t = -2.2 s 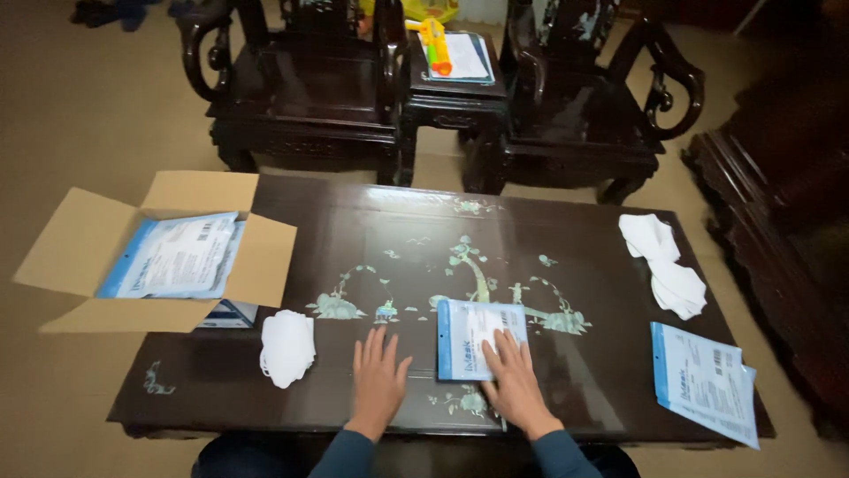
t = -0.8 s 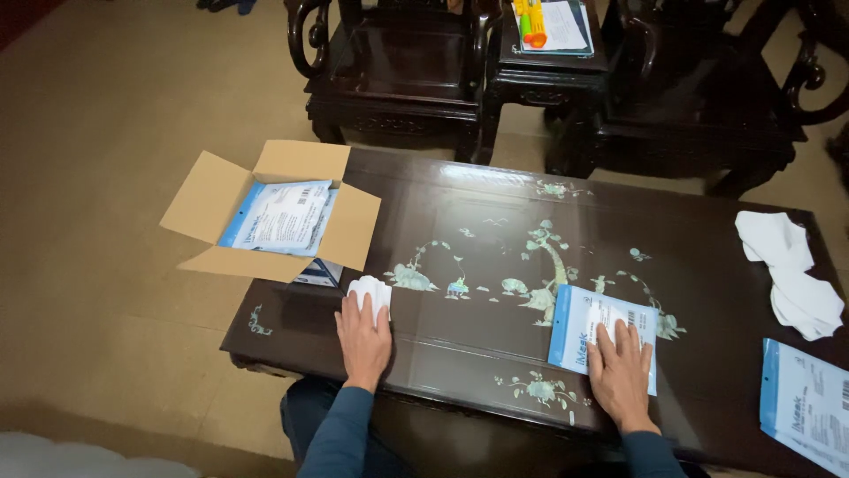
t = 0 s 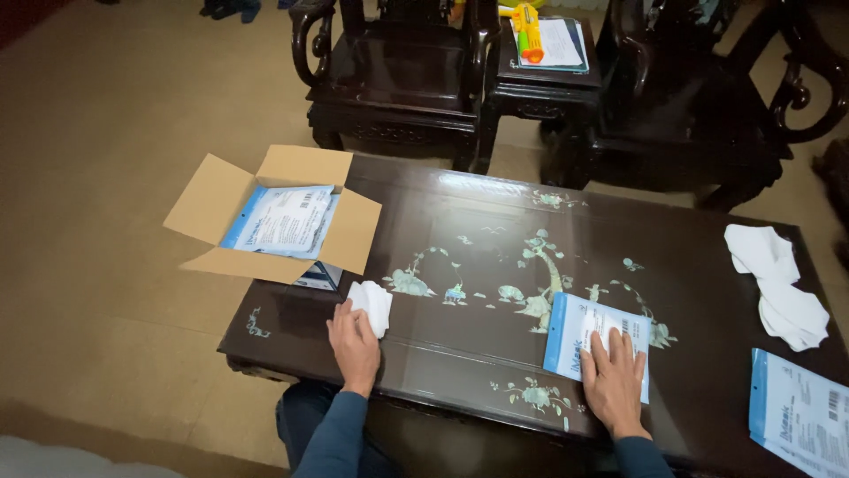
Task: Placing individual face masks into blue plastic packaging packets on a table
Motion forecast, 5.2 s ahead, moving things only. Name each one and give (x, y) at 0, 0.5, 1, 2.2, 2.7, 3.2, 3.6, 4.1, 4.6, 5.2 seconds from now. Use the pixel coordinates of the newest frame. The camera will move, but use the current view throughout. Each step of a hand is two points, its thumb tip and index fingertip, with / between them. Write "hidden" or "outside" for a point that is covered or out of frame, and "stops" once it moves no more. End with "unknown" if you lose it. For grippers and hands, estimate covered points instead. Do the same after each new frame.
blue plastic mask packet: (598, 345) (598, 345) (598, 345) (598, 345) (598, 345) (604, 342) (562, 348) (545, 349) (523, 353) (513, 349)
white folded face mask: (371, 308) (437, 342) (485, 369) (489, 364) (482, 347) (484, 349) (505, 345) (502, 340) hidden hidden
left hand: (361, 318)/(365, 319) (415, 327)/(421, 326) (475, 341)/(484, 343) (489, 361)/(486, 352) (482, 342)/(484, 343) (487, 342)/(484, 347) (506, 343)/(510, 347) (512, 339)/(523, 344) (519, 348)/(507, 343) (496, 341)/(494, 349)
right hand: (584, 356)/(593, 335) (536, 348)/(541, 326) (499, 357)/(493, 351) (502, 365)/(503, 355) (511, 349)/(512, 351) (564, 341)/(575, 344) (537, 359)/(538, 362) (519, 358)/(520, 366) (549, 347)/(561, 338) (527, 349)/(536, 342)

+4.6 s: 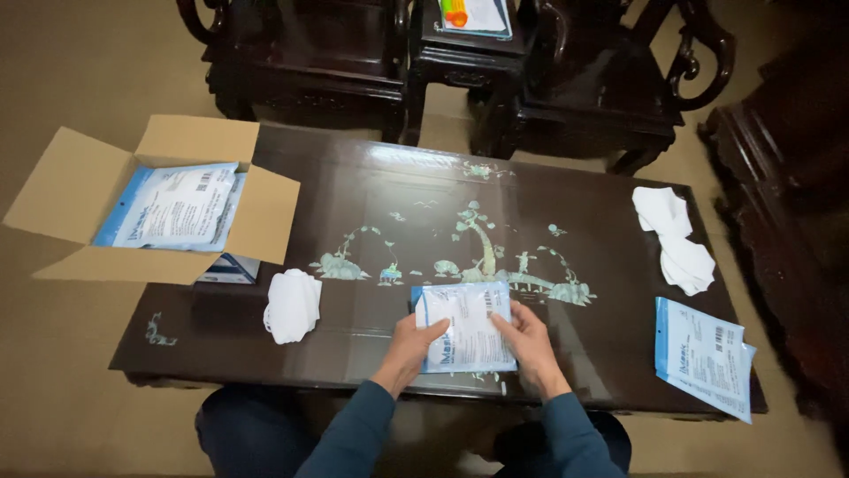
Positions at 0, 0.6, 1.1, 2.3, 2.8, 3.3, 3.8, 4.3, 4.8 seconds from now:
blue plastic mask packet: (463, 327) (453, 324) (456, 326) hidden hidden (475, 322) (491, 313) (489, 313) (511, 315)
left hand: (459, 323)/(447, 318) (436, 318)/(435, 325) (440, 326)/(427, 331) unknown
right hand: (488, 318)/(498, 308) (466, 322)/(475, 314) (475, 325)/(476, 313) unknown

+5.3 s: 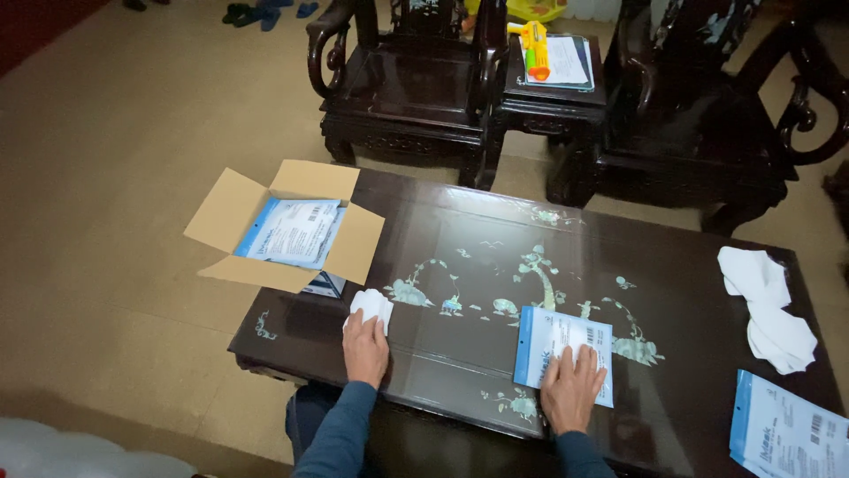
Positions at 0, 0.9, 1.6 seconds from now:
white folded face mask: (370, 313) (481, 386) (481, 391)
left hand: (379, 323)/(376, 319) (473, 366)/(476, 365) (479, 372)/(477, 364)
right hand: (555, 363)/(565, 351) (517, 387)/(501, 358) (492, 368)/(494, 380)

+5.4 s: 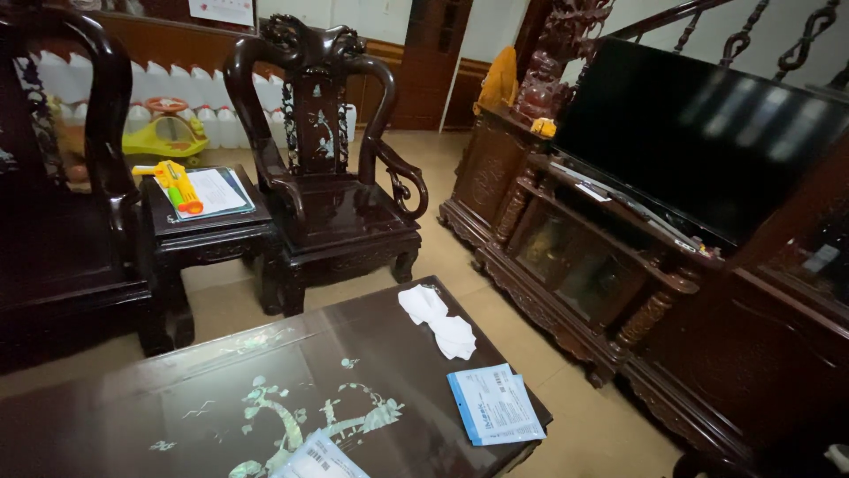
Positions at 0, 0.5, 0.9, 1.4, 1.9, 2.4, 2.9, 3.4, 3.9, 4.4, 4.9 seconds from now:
blue plastic mask packet: hidden hidden outside outside outside outside outside outside (308, 470) stops

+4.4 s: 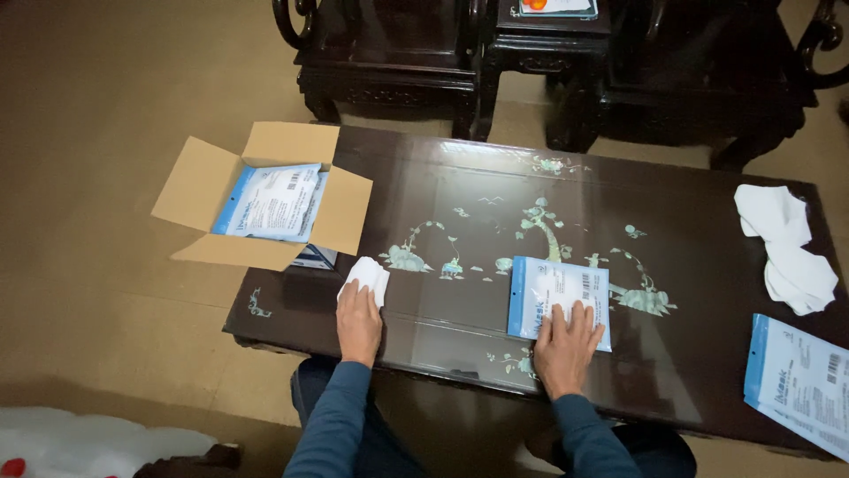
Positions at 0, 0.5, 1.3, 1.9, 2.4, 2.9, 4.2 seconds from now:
blue plastic mask packet: (558, 304) (558, 304) (558, 304) (558, 304) (558, 304) (565, 301) (548, 321)
white folded face mask: (365, 284) (440, 316) (479, 346) (479, 348) (481, 340) (479, 321) (507, 310)
left hand: (370, 294)/(367, 287) (421, 303)/(421, 297) (472, 324)/(475, 320) (466, 322)/(461, 316) (482, 332)/(478, 325) (487, 310)/(483, 318) (524, 304)/(528, 312)
right hand: (548, 324)/(554, 310) (515, 321)/(525, 300) (489, 320)/(492, 328) (490, 325)/(502, 323) (493, 339)/(493, 339) (527, 304)/(550, 297) (518, 335)/(518, 326)

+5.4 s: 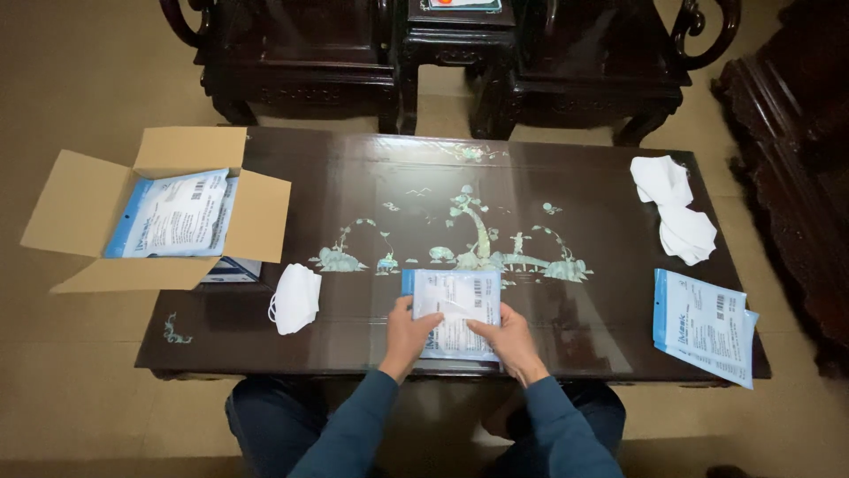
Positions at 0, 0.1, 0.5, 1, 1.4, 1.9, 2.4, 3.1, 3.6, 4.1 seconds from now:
blue plastic mask packet: (452, 313) (451, 312) (448, 311) (442, 304) (499, 282) (521, 277) stops
white folded face mask: (296, 297) (296, 297) (296, 297) (296, 297) (296, 297) (298, 290) (330, 282) (435, 333) (435, 335) (434, 341)
left hand: (447, 317)/(423, 301) (439, 312)/(406, 293) (439, 308)/(424, 309) (425, 316)/(418, 293) (404, 312)/(396, 296) (330, 301)/(298, 290) (316, 304)/(319, 297) (422, 317)/(425, 306) (427, 320)/(428, 312) (430, 329)/(422, 318)
right hand: (466, 323)/(475, 309) (464, 322)/(473, 308) (464, 314)/(480, 297) (442, 332)/(437, 311) (505, 306)/(497, 287) (490, 303)/(489, 283) (454, 315)/(462, 289) (441, 306)/(442, 313) (441, 307)/(444, 314) (444, 321)/(456, 320)

